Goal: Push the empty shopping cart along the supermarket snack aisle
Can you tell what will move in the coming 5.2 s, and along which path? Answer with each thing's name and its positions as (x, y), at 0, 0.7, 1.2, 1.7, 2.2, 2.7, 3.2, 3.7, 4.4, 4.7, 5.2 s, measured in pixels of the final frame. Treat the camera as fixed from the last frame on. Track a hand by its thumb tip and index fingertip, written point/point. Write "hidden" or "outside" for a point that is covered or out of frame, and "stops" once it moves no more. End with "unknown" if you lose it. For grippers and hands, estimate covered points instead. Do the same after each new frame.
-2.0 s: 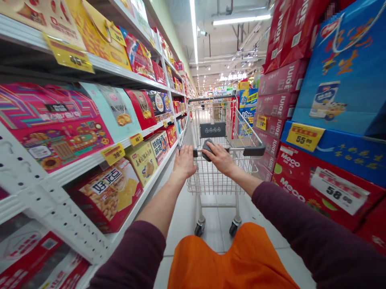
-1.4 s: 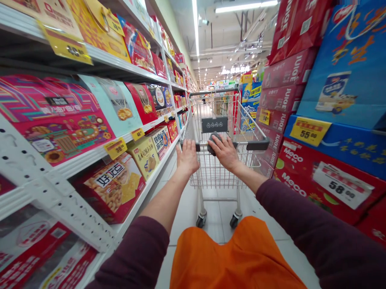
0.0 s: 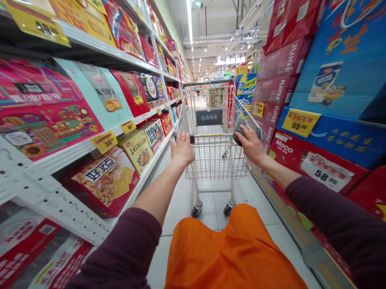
dark gray cleaning cloth: (239, 135) (240, 134) (207, 146) (204, 154) (203, 141) (206, 147) (208, 146) (214, 139) (224, 150) (229, 142) (231, 152)
left hand: (191, 152)/(188, 133) (190, 152)/(187, 133) (190, 154)/(188, 133) (198, 147)/(203, 143) (193, 150)/(194, 139) (191, 153)/(194, 137) (192, 153)/(193, 134) stops
right hand: (243, 139)/(233, 133) (242, 140)/(232, 137) (208, 157)/(200, 157) (206, 152)/(197, 145) (203, 149)/(193, 145) (202, 159)/(196, 160) (206, 157)/(198, 156) (214, 146)/(207, 141) (223, 154)/(216, 150) (226, 152)/(218, 146) (231, 157)/(224, 154)

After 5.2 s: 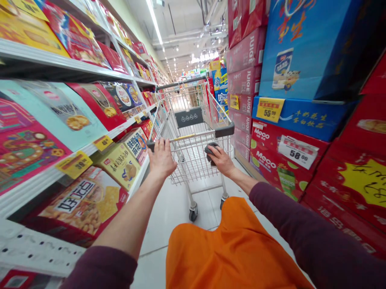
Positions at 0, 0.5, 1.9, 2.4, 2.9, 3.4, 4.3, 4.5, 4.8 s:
dark gray cleaning cloth: (212, 151) (219, 131) (187, 149) (178, 146) (178, 155) (181, 164) (193, 156) (197, 144) (201, 152)
left hand: (173, 159)/(168, 139) (175, 158)/(169, 138) (173, 163)/(171, 140) (168, 170)/(169, 152) (166, 177)/(167, 158) (169, 177)/(167, 158) (179, 171)/(178, 150) (186, 165)/(186, 145) (192, 168)/(193, 150)
right hand: (212, 156)/(205, 153) (216, 143)/(207, 137) (191, 159)/(182, 158) (183, 155)/(172, 155) (181, 164)/(173, 164) (183, 169)/(176, 170) (197, 161)/(189, 160) (198, 150)/(188, 147) (204, 159)/(196, 157)

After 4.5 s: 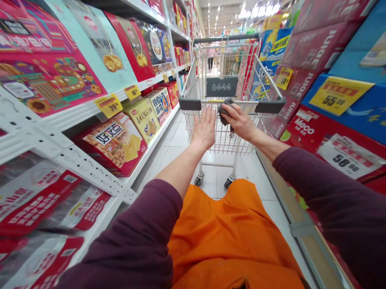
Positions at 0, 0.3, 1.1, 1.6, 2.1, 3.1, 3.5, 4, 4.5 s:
dark gray cleaning cloth: (227, 112) (228, 123) (245, 116) (260, 105) (252, 135) hidden hidden hidden hidden
left hand: (209, 132)/(214, 111) (213, 137)/(220, 119) (227, 135)/(235, 118) (231, 134)/(240, 116) (229, 138)/(237, 119) (240, 121)/(238, 112) (231, 135)/(232, 121) (217, 132)/(221, 113) (205, 129)/(209, 108)
right hand: (226, 120)/(216, 113) (228, 131)/(219, 127) (244, 124)/(235, 120) (264, 110)/(255, 97) (256, 139)/(245, 133) (259, 108)/(253, 92) (252, 129)/(241, 122) (250, 115)/(238, 106) (232, 108)/(220, 99)

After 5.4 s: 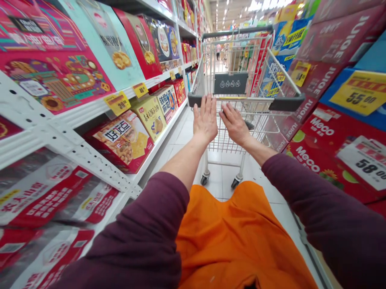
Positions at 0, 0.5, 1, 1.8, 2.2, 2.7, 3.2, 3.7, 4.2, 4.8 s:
dark gray cleaning cloth: (249, 125) (232, 113) (228, 125) (235, 124) (238, 123) hidden hidden hidden (273, 97) hidden
left hand: (215, 119)/(214, 97) (197, 118)/(198, 94) (193, 125)/(192, 102) (204, 122)/(202, 96) (210, 125)/(211, 99) (216, 122)/(216, 96) (221, 124)/(225, 99) (223, 124)/(227, 101) (216, 112)/(218, 92) (208, 113)/(210, 95)
right hand: (226, 121)/(216, 114) (207, 103)/(195, 93) (207, 121)/(196, 116) (222, 106)/(211, 94) (219, 122)/(211, 115) (242, 107)/(233, 93) (245, 113)/(235, 102) (250, 123)/(239, 116) (277, 91)/(279, 67) (248, 98)/(242, 96)

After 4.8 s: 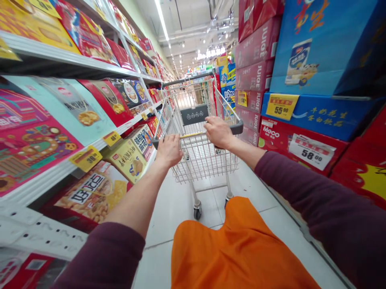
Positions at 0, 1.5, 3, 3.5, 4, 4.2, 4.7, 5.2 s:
dark gray cleaning cloth: hidden hidden (190, 137) (164, 146) (170, 137) (168, 149) (163, 150) (195, 141)
left hand: (180, 150)/(178, 135) (174, 143)/(173, 145) (190, 141)/(189, 135) (162, 138)/(163, 136) (174, 146)/(177, 139) (165, 141)/(168, 140) (162, 137)/(162, 142) (195, 136)/(194, 138)
right hand: (208, 130)/(204, 129) (197, 135)/(195, 131) (212, 131)/(212, 127) (213, 132)/(212, 133) (215, 131)/(213, 133) stops

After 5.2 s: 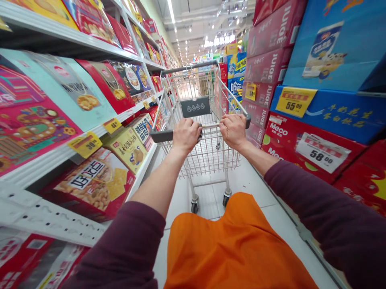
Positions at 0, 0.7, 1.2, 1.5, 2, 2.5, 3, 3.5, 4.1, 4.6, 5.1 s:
metal wire shopping cart: (201, 128) (196, 130) (187, 129) (182, 128) (182, 130) (180, 131) (179, 132) (180, 131) (177, 135) (172, 139) (168, 139)
dark gray cleaning cloth: (198, 133) (203, 133) (184, 148) (190, 139) (200, 133) (200, 134) (202, 135) (196, 139) (188, 144) (165, 153) (143, 159)
left hand: (199, 128)/(197, 130) (202, 127)/(201, 129) (186, 129)/(187, 133) (186, 130)/(189, 132) (196, 129)/(198, 129) (198, 128)/(199, 128) (203, 131)/(204, 128) (199, 128)/(194, 128) (191, 134)/(187, 137) (164, 145)/(164, 147) (137, 149)/(140, 151)
right hand: (221, 123)/(217, 126) (212, 126)/(209, 118) (183, 137)/(182, 122) (204, 118)/(199, 111) (206, 126)/(200, 122) (203, 128)/(196, 124) (207, 137)/(197, 123) (206, 131)/(193, 124) (200, 131)/(190, 128) (179, 136)/(173, 138) (163, 139)/(156, 136)

